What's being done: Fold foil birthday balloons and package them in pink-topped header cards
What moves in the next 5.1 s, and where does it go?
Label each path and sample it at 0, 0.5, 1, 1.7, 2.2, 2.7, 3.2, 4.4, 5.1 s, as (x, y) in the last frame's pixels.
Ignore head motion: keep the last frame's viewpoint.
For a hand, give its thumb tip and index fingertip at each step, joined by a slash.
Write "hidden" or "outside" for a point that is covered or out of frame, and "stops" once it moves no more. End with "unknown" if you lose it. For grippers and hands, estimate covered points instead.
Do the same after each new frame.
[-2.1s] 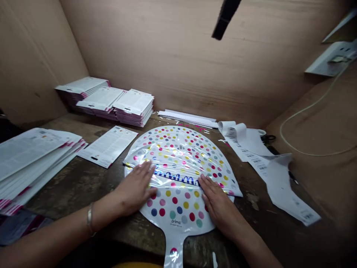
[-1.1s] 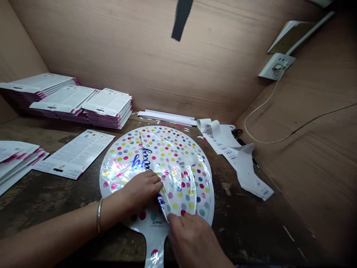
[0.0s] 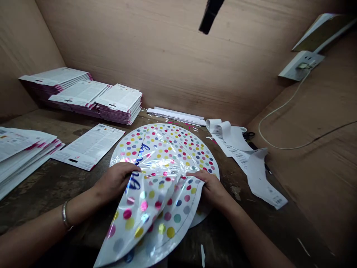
polka-dot foil birthday balloon: (153, 208) (166, 154) (164, 160) (170, 161) (163, 159) (162, 159) (178, 145) (160, 176) (160, 179)
left hand: (135, 176)/(141, 175) (140, 161)/(138, 158) (138, 161)/(141, 161) (170, 174)/(172, 158) (148, 150)/(149, 140) (156, 143)/(147, 141) (167, 139)/(167, 137) (134, 176)/(134, 171) (140, 177)/(146, 170)
right hand: (194, 180)/(185, 176) (194, 168)/(196, 177) (192, 168)/(194, 174) (190, 175)/(195, 165) (175, 173)/(172, 161) (175, 173)/(172, 161) (195, 144)/(208, 123) (185, 177)/(186, 184) (182, 179)/(181, 183)

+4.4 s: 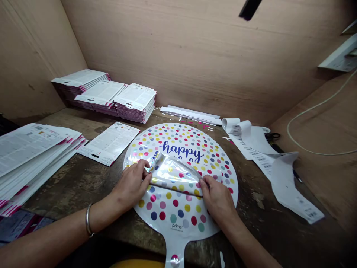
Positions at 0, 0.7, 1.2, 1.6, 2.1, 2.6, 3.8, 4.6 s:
polka-dot foil birthday balloon: (176, 176) (175, 178) (180, 179) (183, 180) (182, 186) (176, 204) (179, 175) (180, 190)
left hand: (150, 174)/(150, 169) (156, 176)/(161, 169) (172, 181)/(174, 164) (172, 182)/(175, 165) (168, 186)/(176, 180) (159, 195)/(169, 196) (172, 198)/(180, 175) (150, 176)/(151, 181)
right hand: (202, 179)/(202, 187) (198, 180)/(197, 185) (187, 196)/(187, 175) (180, 166)/(180, 154) (186, 166)/(185, 173) (188, 205)/(175, 190) (193, 195)/(182, 172) (187, 181)/(187, 169)

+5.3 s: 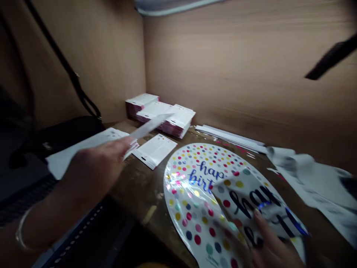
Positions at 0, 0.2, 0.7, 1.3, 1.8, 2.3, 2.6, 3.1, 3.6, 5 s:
polka-dot foil birthday balloon: (257, 208) (294, 223) (281, 238) (334, 261) (258, 227) (248, 217) (248, 213) (278, 246) (265, 242) hidden
white pink-topped header card sleeve: (146, 128) (198, 188) (211, 208) (233, 218) (221, 208) (212, 199) (214, 207) (226, 212) (228, 215) (222, 208)
left hand: (127, 153)/(134, 142) (191, 207)/(195, 198) (200, 199)/(210, 189) (227, 241)/(241, 201) unknown
right hand: (252, 219)/(260, 208) (288, 224)/(290, 222) (285, 238)/(289, 232) (318, 254)/(318, 249) (271, 228)/(266, 219) (258, 216)/(255, 210) (258, 213)/(253, 207) (286, 245)/(281, 241) (267, 238)/(282, 258) (222, 223)/(222, 224)

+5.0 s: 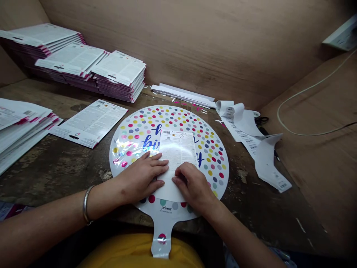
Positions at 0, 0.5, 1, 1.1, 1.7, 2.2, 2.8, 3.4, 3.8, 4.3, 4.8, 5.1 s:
white pink-topped header card sleeve: (176, 164) (176, 165) (177, 164) (176, 165) (177, 164) (176, 165) (177, 163) (177, 161) (177, 157) (175, 157) (181, 155) (181, 156)
left hand: (162, 182)/(171, 169) (162, 183)/(171, 169) (161, 183)/(171, 170) (161, 182)/(171, 170) (162, 182)/(171, 169) (159, 181)/(169, 167) (160, 179)/(170, 166) (166, 193)/(172, 185) (165, 180)/(165, 183) (163, 175)/(164, 161) (186, 177)/(185, 160) (186, 176)/(181, 159)
right hand: (176, 177)/(175, 178) (176, 180)/(171, 181) (183, 177)/(178, 179) (180, 175)/(175, 176) (181, 176)/(181, 181) (202, 200)/(199, 208) (200, 194)/(194, 173) (195, 194)/(185, 180) (189, 183)/(186, 188) (186, 171)/(196, 171) (210, 176)/(208, 173) (197, 187)/(194, 169)

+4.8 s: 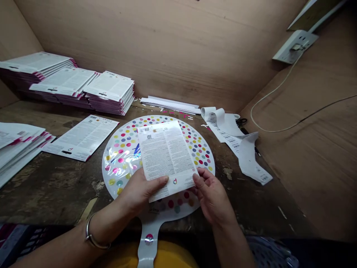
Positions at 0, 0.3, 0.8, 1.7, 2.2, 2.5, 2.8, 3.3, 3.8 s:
white pink-topped header card sleeve: (166, 159) (167, 160) (168, 164) (81, 132) (79, 135) stops
polka-dot foil birthday balloon: (134, 156) (134, 156) (134, 156) (134, 156) (158, 156) (171, 151) stops
left hand: (170, 177)/(171, 163) (170, 176)/(168, 163) (170, 179)/(168, 168) (58, 152)/(82, 136) (136, 203)/(150, 183) (153, 211)/(162, 189) (157, 187)/(156, 190) (156, 192)/(163, 185) (157, 179)/(157, 177)
right hand: (191, 174)/(191, 172) (181, 186)/(180, 171) (195, 197)/(190, 201) (158, 183)/(153, 173) (170, 191)/(168, 173) (176, 178)/(176, 164) (178, 182)/(178, 165) (170, 196)/(163, 194) (176, 190)/(175, 182)

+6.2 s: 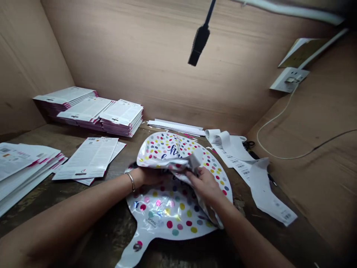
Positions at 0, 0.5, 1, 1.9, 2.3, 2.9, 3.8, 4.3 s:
polka-dot foil birthday balloon: (177, 158) (217, 149) (280, 136) (168, 188) (171, 195) (168, 190) (172, 170) (171, 175)
polka-dot foil birthday balloon: (173, 205) (173, 190) (171, 185) hidden hidden hidden (167, 211) (167, 211)
left hand: (170, 177)/(170, 164) (161, 182)/(158, 162) (165, 169)/(162, 155) (124, 208)/(141, 205) (127, 212)/(143, 207) (126, 206)/(141, 200) (135, 169)/(128, 174) (131, 170)/(126, 174)

